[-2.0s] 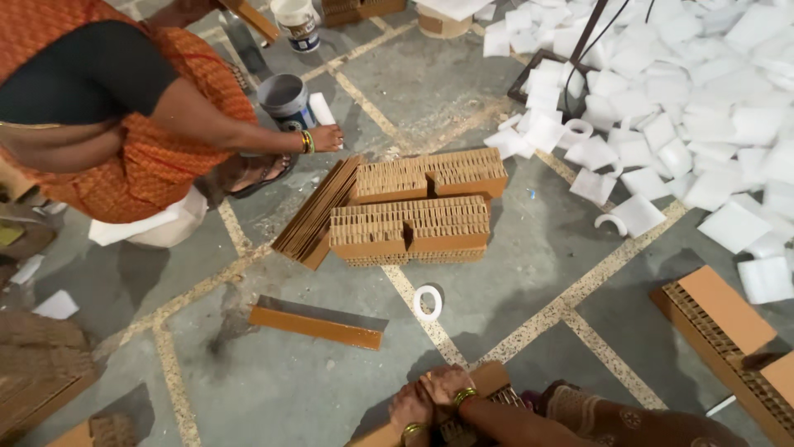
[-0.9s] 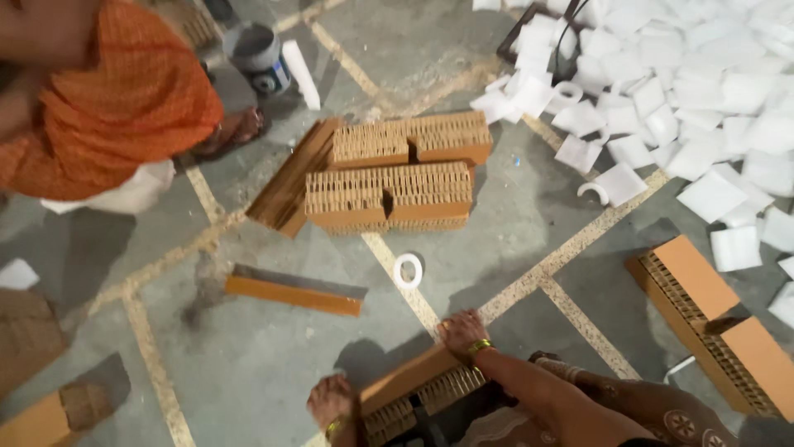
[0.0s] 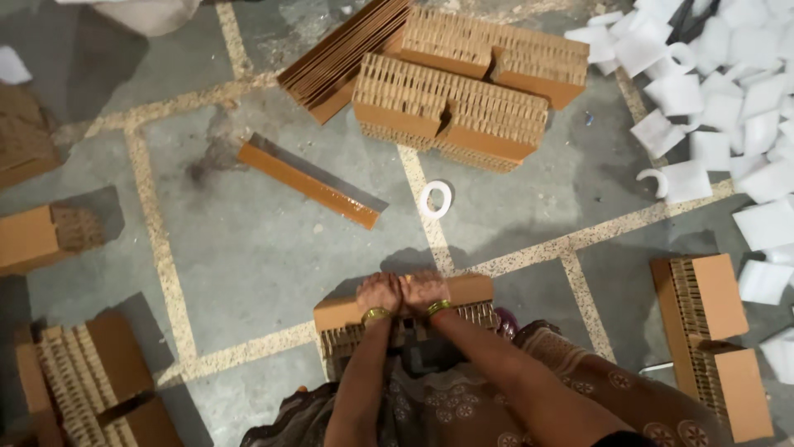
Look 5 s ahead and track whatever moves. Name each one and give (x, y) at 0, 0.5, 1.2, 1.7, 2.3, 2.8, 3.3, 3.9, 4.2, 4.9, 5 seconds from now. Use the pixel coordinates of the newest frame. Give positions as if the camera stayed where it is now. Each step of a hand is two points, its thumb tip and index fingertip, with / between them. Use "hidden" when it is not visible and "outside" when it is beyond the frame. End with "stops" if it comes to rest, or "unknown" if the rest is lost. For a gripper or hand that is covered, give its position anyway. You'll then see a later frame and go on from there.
notched honeycomb cardboard block with brown edge strip: (406, 317) (407, 314) (408, 315) (408, 315) (405, 321) (407, 315) (407, 313) (410, 317) (404, 274) (401, 295) (403, 295)
left hand: (390, 277)/(383, 279) (333, 282)/(331, 291) (359, 281)/(350, 291) (391, 275)/(384, 281) (334, 290)/(331, 295) (317, 285)/(317, 289) (317, 282)/(319, 290) (320, 287)/(318, 305) (294, 269)/(305, 276) (311, 290)/(311, 295) (313, 290)/(313, 295)
right hand: (405, 280)/(414, 281) (456, 262)/(462, 275) (445, 263)/(460, 276) (398, 276)/(406, 276) (445, 269)/(451, 277) (455, 263)/(459, 263) (464, 256)/(465, 254) (468, 256)/(475, 264) (490, 229)/(485, 240) (469, 259)/(478, 243) (467, 260)/(476, 242)

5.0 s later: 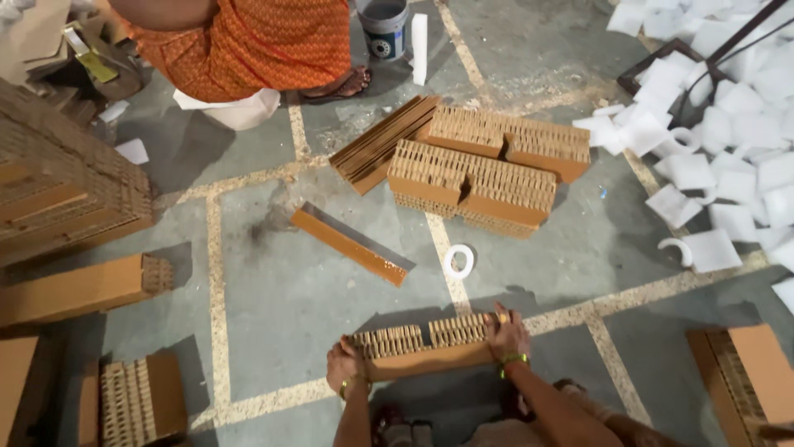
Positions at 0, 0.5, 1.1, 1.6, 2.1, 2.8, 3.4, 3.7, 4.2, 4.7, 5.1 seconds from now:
notched honeycomb cardboard block with brown edge strip: (426, 346) (425, 343) (433, 364) (432, 360) (428, 356) stops
left hand: (343, 336)/(342, 343) (343, 335)/(343, 341) (412, 344)/(403, 329) (409, 336)/(401, 328) (352, 346)/(346, 332) (407, 342)/(400, 326) (430, 338)/(422, 319) (385, 340)/(376, 323) (356, 338)/(352, 332) (422, 344)/(416, 331) (427, 336)/(420, 322)
right hand: (486, 316)/(496, 300) (485, 315)/(494, 303) (443, 339)/(441, 319) (438, 333)/(438, 317) (485, 320)/(489, 303) (453, 330)/(454, 308) (427, 337)/(422, 316) (464, 338)/(461, 327) (475, 322)/(480, 309) (431, 338)/(429, 316) (425, 342)/(419, 320)

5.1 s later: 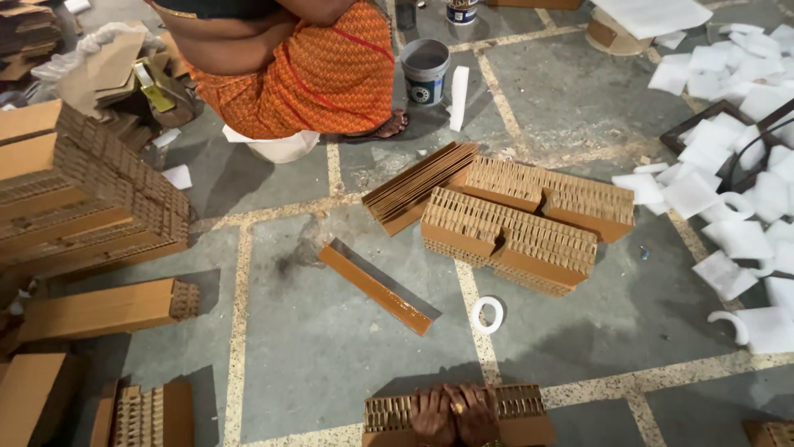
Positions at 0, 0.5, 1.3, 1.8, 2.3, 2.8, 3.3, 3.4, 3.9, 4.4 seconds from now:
left hand: (453, 399)/(446, 382) (388, 391)/(378, 379) (397, 394)/(387, 383) (455, 397)/(450, 380) (381, 394)/(370, 380) (365, 388)/(363, 384) (441, 401)/(431, 384) (456, 405)/(448, 384) (456, 401)/(449, 380) (378, 391)/(368, 381)
right hand: (450, 405)/(445, 379) (505, 396)/(507, 380) (499, 390)/(503, 370) (453, 402)/(449, 379) (506, 386)/(514, 369) (516, 380)/(522, 360) (463, 399)/(463, 375) (453, 402)/(452, 376) (454, 398)/(451, 374) (515, 377)/(523, 362)

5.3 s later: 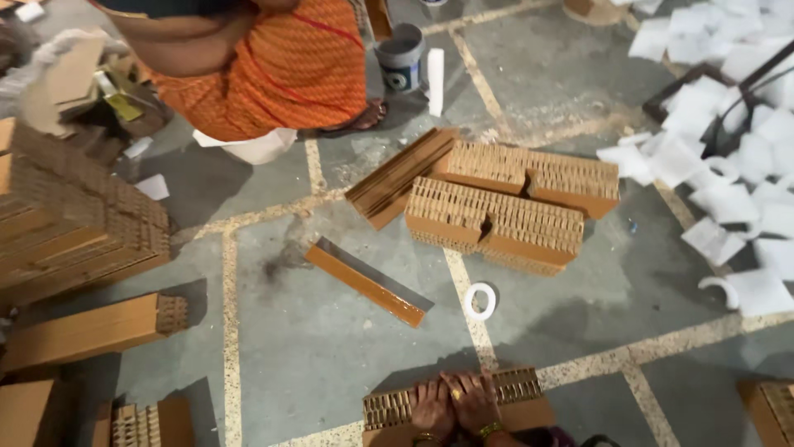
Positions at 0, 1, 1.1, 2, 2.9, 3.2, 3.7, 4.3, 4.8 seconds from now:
left hand: (450, 389)/(443, 371) (366, 392)/(362, 381) (367, 390)/(363, 380) (443, 396)/(439, 376) (374, 390)/(369, 378) (385, 394)/(378, 382) (448, 388)/(439, 367) (373, 391)/(360, 375) (373, 392)/(364, 378)
right hand: (452, 393)/(443, 369) (507, 369)/(510, 349) (507, 368)/(510, 347) (448, 395)/(444, 373) (512, 365)/(514, 344) (511, 366)/(512, 344) (448, 383)/(445, 360) (510, 369)/(517, 340) (514, 364)/(519, 342)

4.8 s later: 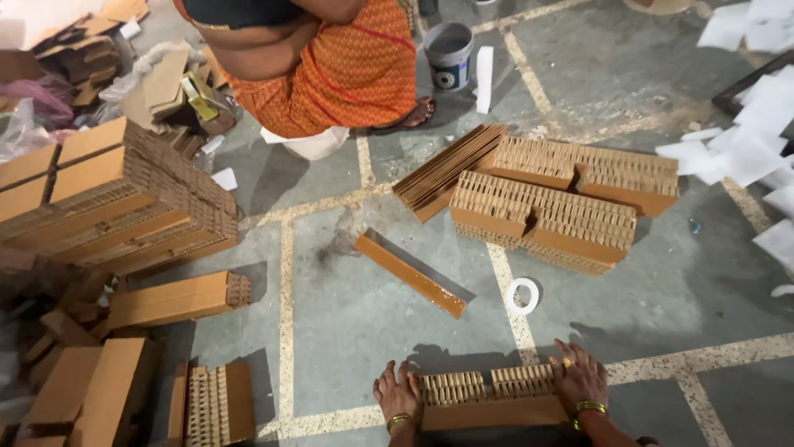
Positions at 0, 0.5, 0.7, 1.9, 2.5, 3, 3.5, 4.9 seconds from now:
left hand: (412, 373)/(404, 360) (484, 374)/(474, 358) (484, 373)/(474, 358) (432, 369)/(423, 356) (481, 381)/(475, 359) (406, 367)/(397, 357) (399, 369)/(393, 363) (399, 382)/(406, 396)
right hand: (552, 357)/(558, 337) (482, 379)/(473, 350) (482, 377)/(473, 350) (517, 365)/(517, 339) (481, 378)/(477, 354) (545, 357)/(553, 334) (550, 357)/(559, 335) (584, 353)/(590, 360)

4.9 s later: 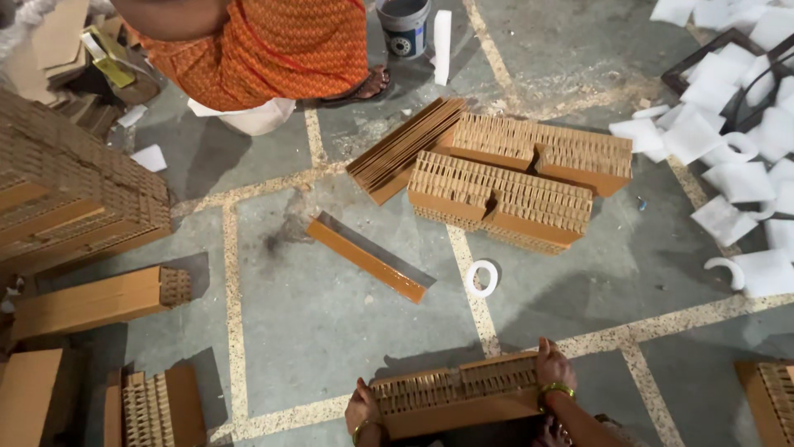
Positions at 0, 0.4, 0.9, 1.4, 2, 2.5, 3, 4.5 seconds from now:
left hand: (360, 374)/(368, 386) (354, 374)/(364, 383) (354, 375)/(365, 385) (353, 387)/(364, 399) (357, 385)/(369, 394) (352, 375)/(365, 387) (352, 382)/(366, 394) (339, 377)/(367, 378)
right hand: (541, 333)/(546, 337) (546, 333)/(550, 335) (558, 342)/(564, 348) (557, 339)/(561, 349) (555, 343)/(558, 356) (552, 338)/(553, 352) (552, 339)/(555, 354) (558, 337)/(542, 348)

